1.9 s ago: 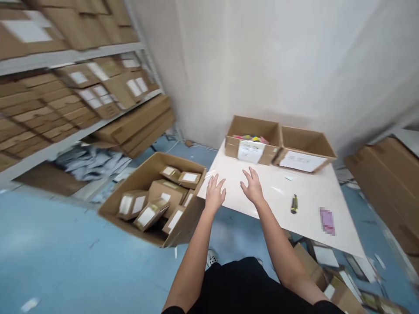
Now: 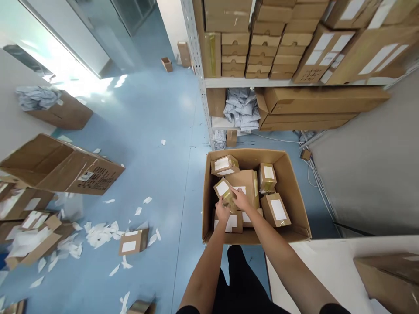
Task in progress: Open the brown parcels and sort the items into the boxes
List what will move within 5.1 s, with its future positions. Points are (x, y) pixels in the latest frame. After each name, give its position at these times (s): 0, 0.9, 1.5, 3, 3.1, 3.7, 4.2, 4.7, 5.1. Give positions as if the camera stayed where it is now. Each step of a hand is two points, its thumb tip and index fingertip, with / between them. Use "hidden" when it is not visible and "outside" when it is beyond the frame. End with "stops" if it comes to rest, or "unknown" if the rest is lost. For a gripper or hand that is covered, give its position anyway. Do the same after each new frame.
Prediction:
small brown taped parcel: (226, 193) (358, 312) outside outside outside outside outside outside outside
right hand: (235, 198)/(231, 187) outside/(337, 312) outside outside outside outside outside outside outside

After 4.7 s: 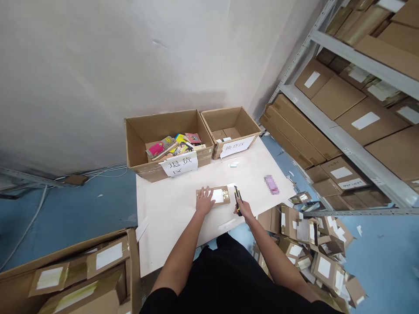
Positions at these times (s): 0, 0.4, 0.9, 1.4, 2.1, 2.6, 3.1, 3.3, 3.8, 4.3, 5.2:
small brown taped parcel: (214, 196) (214, 196) (214, 195) (214, 196) (207, 199) (201, 202) (200, 202) (200, 202) (201, 202) (209, 203) (198, 203)
black and yellow utility knife: (238, 201) (233, 195) (233, 200) (232, 193) (226, 196) (223, 192) (219, 198) (221, 204) (220, 202) (220, 193) (215, 206)
right hand: (237, 197)/(236, 204) (234, 198)/(234, 198) (235, 206)/(235, 205) (225, 196)/(230, 194) (216, 203)/(226, 197) (223, 194)/(223, 189) (221, 202)/(220, 197) (222, 208)/(222, 202) (215, 206)/(225, 197) (218, 190)/(217, 195) (213, 200)/(210, 201)

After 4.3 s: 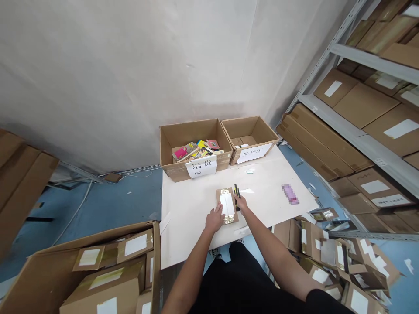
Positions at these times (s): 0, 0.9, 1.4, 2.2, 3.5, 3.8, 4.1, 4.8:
small brown taped parcel: (227, 205) (216, 203) (213, 205) (215, 205) (215, 203) (216, 202) (214, 201) (220, 200)
black and yellow utility knife: (237, 196) (232, 208) (219, 198) (225, 218) (236, 205) (243, 206) (232, 198) (236, 190)
left hand: (223, 215)/(223, 206) (202, 207)/(198, 200) (214, 213)/(209, 197) (213, 213)/(205, 196) (218, 213)/(218, 199) (219, 210)/(216, 197) (210, 210)/(208, 198) (220, 214)/(221, 202)
right hand: (235, 193)/(234, 198) (231, 201)/(227, 202) (219, 200)/(219, 197) (229, 224)/(223, 214) (239, 208)/(235, 201) (243, 211)/(242, 202) (224, 202)/(235, 194) (229, 201)/(237, 187)

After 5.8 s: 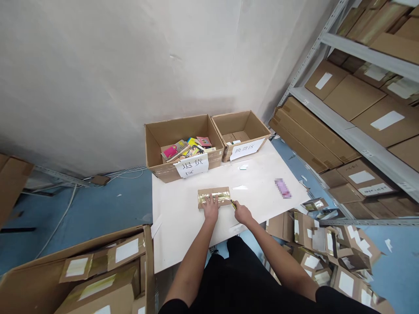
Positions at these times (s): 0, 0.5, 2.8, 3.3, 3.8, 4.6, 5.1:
small brown taped parcel: (214, 197) (217, 197) (232, 200) stops
black and yellow utility knife: (234, 205) (253, 202) (253, 190) stops
left hand: (218, 207)/(217, 196) (212, 198)/(209, 188) (234, 210)/(223, 204) (230, 211)/(222, 205) (226, 214)/(216, 208) (232, 211)/(231, 208) (240, 217)/(236, 217)
right hand: (237, 211)/(234, 203) (254, 198)/(253, 202) (238, 200)/(232, 187) (226, 192)/(228, 182) (231, 187)/(231, 188) (237, 193)/(229, 183) (229, 186)/(226, 177)

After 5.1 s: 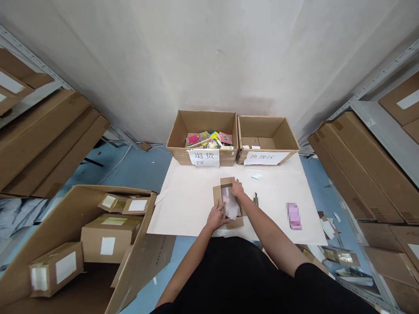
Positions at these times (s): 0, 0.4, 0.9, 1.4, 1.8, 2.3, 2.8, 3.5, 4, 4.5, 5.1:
small brown taped parcel: (228, 203) (227, 185) (221, 177) (221, 177) (223, 181) (199, 187) (192, 184) stops
translucent bubble wrap bag: (230, 203) (225, 187) (221, 186) (223, 185) (224, 190) (228, 192) (219, 197) (228, 189) (230, 189) (237, 192) (238, 184)
left hand: (228, 223)/(225, 221) (225, 203)/(226, 203) (218, 199)/(220, 200) (221, 199)/(222, 199) (218, 200)/(220, 200) (192, 202)/(193, 203) (205, 205)/(209, 198) (219, 198)/(221, 193) (233, 205)/(236, 200) (227, 201)/(234, 192) (221, 191)/(224, 184)
right hand: (232, 189)/(232, 179) (230, 190)/(225, 184) (223, 191)/(220, 176) (225, 191)/(221, 176) (225, 189)/(221, 182) (230, 182)/(228, 172) (225, 208)/(222, 201) (238, 200)/(239, 194) (249, 208)/(250, 199) (243, 209)/(242, 198) (243, 214)/(238, 199)

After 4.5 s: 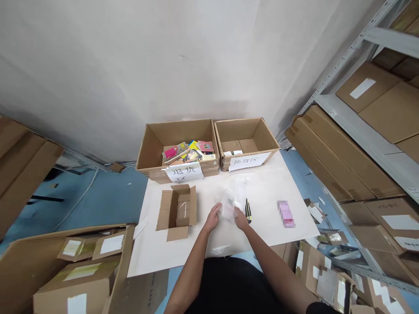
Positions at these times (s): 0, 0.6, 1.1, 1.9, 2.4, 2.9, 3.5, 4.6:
translucent bubble wrap bag: (227, 205) (223, 197) (216, 205) (222, 202) (214, 208) (208, 208) (201, 208) (201, 208)
pink card packet: hidden hidden (223, 192) (225, 195) (215, 202) (218, 203) (226, 201) (229, 194)
left hand: (218, 215)/(224, 204) (210, 208)/(212, 198) (204, 230)/(205, 227) (225, 214)/(228, 210) (203, 218)/(203, 213) unknown
right hand: (237, 219)/(234, 206) (238, 223)/(230, 208) (231, 214)/(226, 201) (233, 219)/(230, 211) (232, 211)/(228, 202) (232, 213)/(223, 206) (233, 220)/(223, 211) (235, 197)/(235, 191)

